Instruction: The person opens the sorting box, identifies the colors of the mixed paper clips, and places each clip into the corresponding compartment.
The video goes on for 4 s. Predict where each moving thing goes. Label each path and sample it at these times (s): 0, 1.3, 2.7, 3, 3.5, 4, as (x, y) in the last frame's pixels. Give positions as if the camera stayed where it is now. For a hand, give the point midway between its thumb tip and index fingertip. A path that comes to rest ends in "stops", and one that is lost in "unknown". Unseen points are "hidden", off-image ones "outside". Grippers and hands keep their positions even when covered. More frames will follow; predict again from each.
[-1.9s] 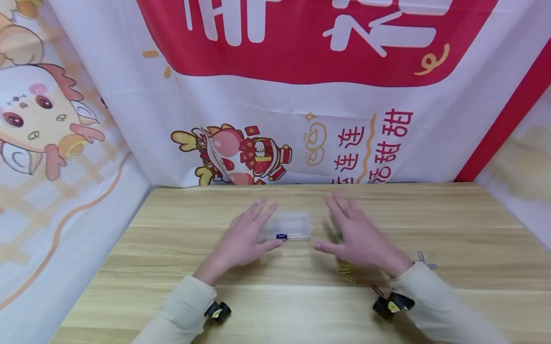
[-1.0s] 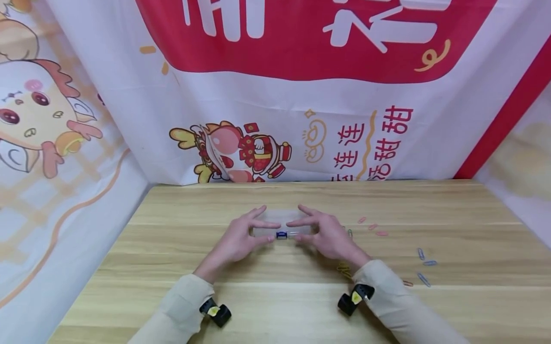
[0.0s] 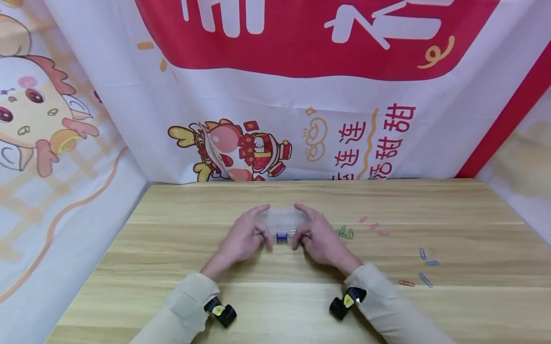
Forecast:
left hand: (266, 238) (260, 223) (262, 212) stops
right hand: (291, 240) (303, 221) (306, 213) (305, 213) (305, 213) (321, 205)

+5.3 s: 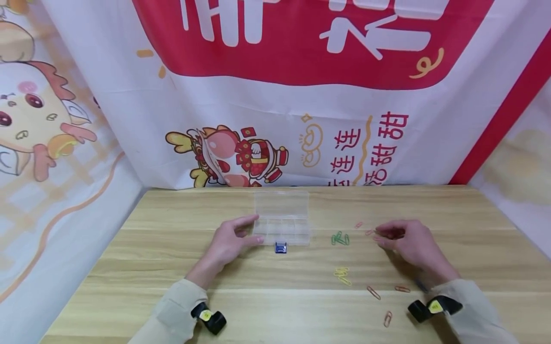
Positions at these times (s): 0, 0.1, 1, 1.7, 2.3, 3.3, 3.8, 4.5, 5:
pink paper clip: (379, 238) (379, 238) (376, 237) (359, 226) (312, 222) (304, 239) stops
right hand: (370, 235) (371, 236) (373, 237) (357, 223) (310, 221) (320, 221) (355, 219) (362, 230) (364, 235)

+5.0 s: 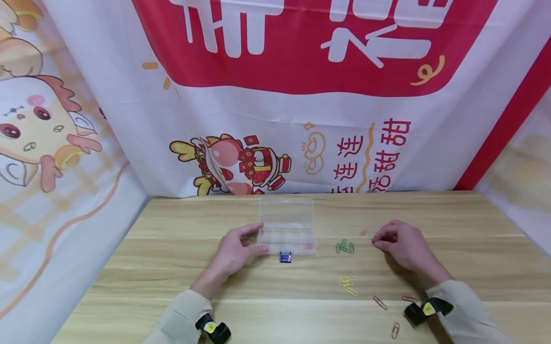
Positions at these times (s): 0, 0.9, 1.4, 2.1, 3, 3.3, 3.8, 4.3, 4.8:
pink paper clip: (374, 241) (354, 227) (318, 224) (306, 244) (306, 245) hidden hidden hidden hidden
right hand: (369, 242) (349, 226) (316, 223) (303, 238) (341, 216) (353, 220) (359, 230) (358, 236) (360, 238)

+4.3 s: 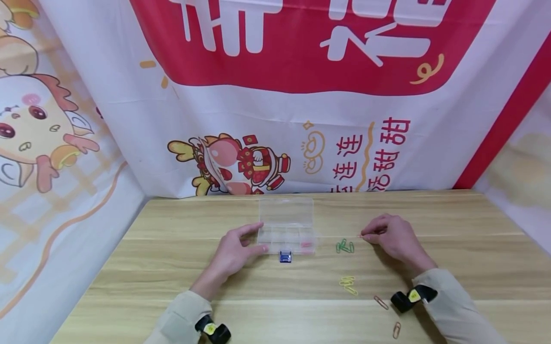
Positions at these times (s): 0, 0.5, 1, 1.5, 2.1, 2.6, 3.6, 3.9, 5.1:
pink paper clip: (362, 234) (362, 237) (361, 238) (362, 238) (361, 241) (356, 237) (307, 238) (305, 244) (306, 246)
right hand: (358, 235) (360, 237) (358, 237) (358, 237) (356, 240) (352, 234) (305, 236) (302, 237) (345, 238)

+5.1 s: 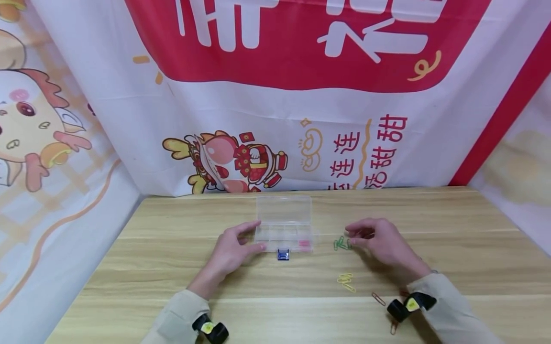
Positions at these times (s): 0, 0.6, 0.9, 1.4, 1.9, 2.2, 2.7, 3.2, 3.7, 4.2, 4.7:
green paper clip: (349, 244) (349, 243) (350, 244) (351, 246) (329, 224) (310, 222) (303, 228) stops
right hand: (342, 235) (344, 243) (346, 243) (347, 246) (326, 223) (308, 222) (300, 224) (321, 220) (334, 236) (336, 240) (337, 240)

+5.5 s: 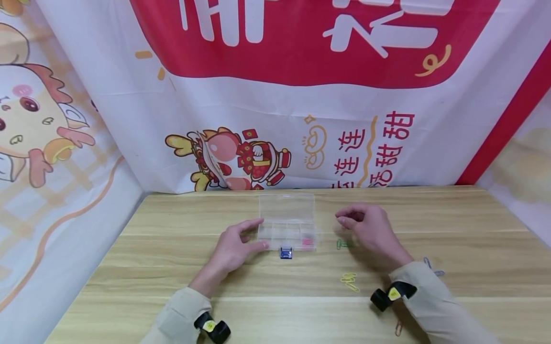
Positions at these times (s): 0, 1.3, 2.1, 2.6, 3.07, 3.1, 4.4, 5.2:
green paper clip: (337, 218) (308, 230) (308, 230) (308, 230) (308, 230) (308, 230) hidden hidden
green paper clip: (348, 247) (348, 247) (345, 244) (346, 243) (346, 243) (347, 243) (308, 226) (307, 232)
right hand: (334, 217) (330, 221) (340, 243) (342, 244) (343, 243) (344, 243) (307, 225) (330, 237)

